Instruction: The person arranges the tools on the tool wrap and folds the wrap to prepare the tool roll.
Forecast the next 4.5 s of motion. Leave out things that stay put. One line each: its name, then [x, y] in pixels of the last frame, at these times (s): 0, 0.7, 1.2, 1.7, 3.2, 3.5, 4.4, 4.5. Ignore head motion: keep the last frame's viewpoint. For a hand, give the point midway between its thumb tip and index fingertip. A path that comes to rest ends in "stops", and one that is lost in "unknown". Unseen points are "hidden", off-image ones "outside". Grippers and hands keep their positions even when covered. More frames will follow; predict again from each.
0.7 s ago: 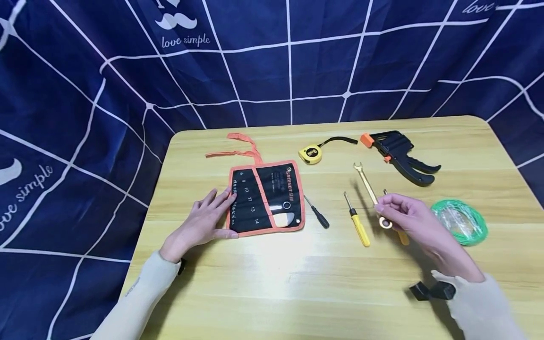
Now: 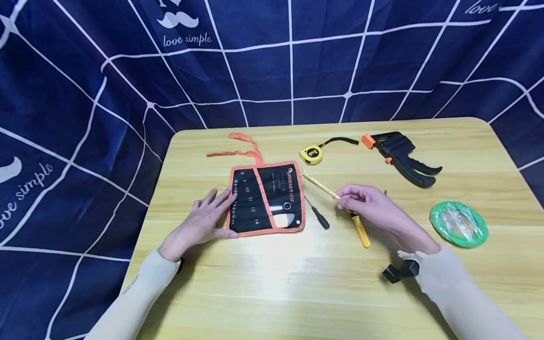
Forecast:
gold combination wrench: [326, 190] [300, 194] [294, 197] [291, 196] [280, 195] [277, 197] stops
right hand: [346, 201] [325, 200] [316, 198] [313, 195] [303, 194] [298, 198] [291, 194] [293, 194]

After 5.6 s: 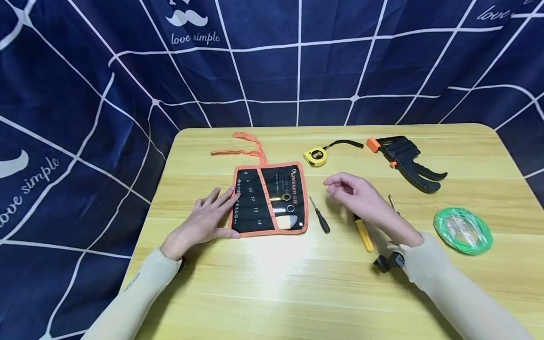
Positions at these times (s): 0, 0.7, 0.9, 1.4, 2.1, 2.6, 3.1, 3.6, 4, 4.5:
yellow-handled screwdriver: [363, 230] [363, 230] [363, 230] [353, 224] [351, 221] [347, 206] [328, 194] [307, 188] [300, 187] [301, 191]
right hand: [335, 187] [370, 215] [366, 222] [368, 234] [367, 232] [360, 211] [347, 195] [327, 189] [319, 187] [319, 189]

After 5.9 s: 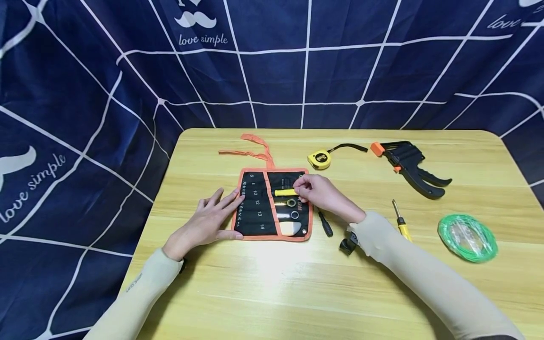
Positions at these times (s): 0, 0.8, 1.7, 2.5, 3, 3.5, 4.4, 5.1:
right hand: [303, 191] [298, 189] [296, 190] [296, 188] [301, 189] [311, 192] [367, 197] [410, 212]

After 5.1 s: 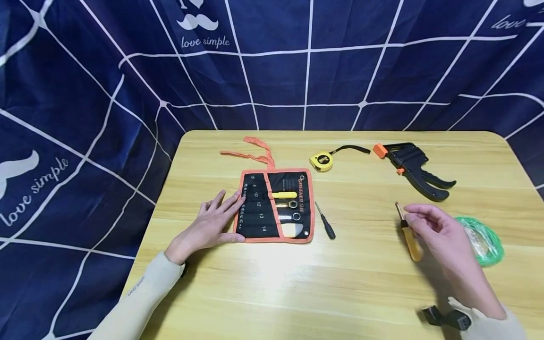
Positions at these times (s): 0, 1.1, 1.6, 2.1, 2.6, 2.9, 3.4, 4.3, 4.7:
yellow-handled screwdriver: [409, 236] [404, 237] [390, 224] [370, 216] [339, 207] [325, 200] [303, 192] [301, 185] [295, 184]
right hand: [413, 215] [418, 244] [402, 230] [383, 220] [355, 209] [341, 201] [319, 190] [319, 183] [313, 182]

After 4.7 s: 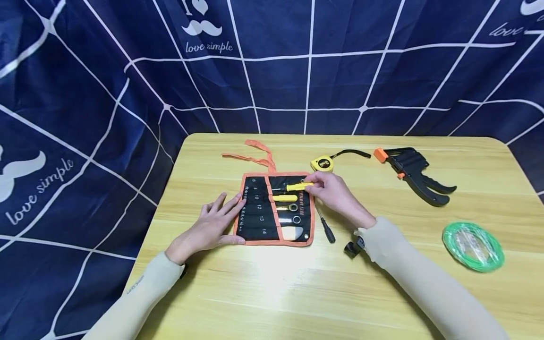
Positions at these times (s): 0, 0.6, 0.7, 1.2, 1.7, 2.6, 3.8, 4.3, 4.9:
yellow-handled screwdriver: [296, 187] [287, 188] [286, 189] [279, 188] [279, 189] [278, 189] [277, 190] [278, 185] [278, 192]
right hand: [314, 185] [305, 187] [305, 188] [297, 186] [297, 187] [292, 188] [294, 189] [294, 185] [297, 179]

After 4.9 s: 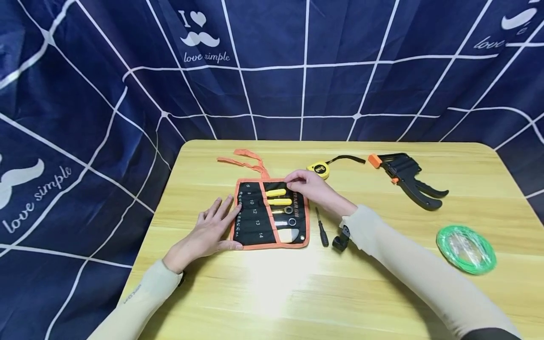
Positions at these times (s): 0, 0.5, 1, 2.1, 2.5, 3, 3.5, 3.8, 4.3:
black tool wrap with orange trim: [271, 214] [271, 215] [272, 215] [273, 220] [274, 223] stops
small black screwdriver: [322, 230] [322, 230] [322, 230] [320, 230] [323, 231] [327, 216] [302, 200] [294, 196] [285, 195]
right hand: [293, 184] [301, 188] [330, 206] [333, 233] [337, 241] [341, 226] [319, 201] [310, 198] [299, 197]

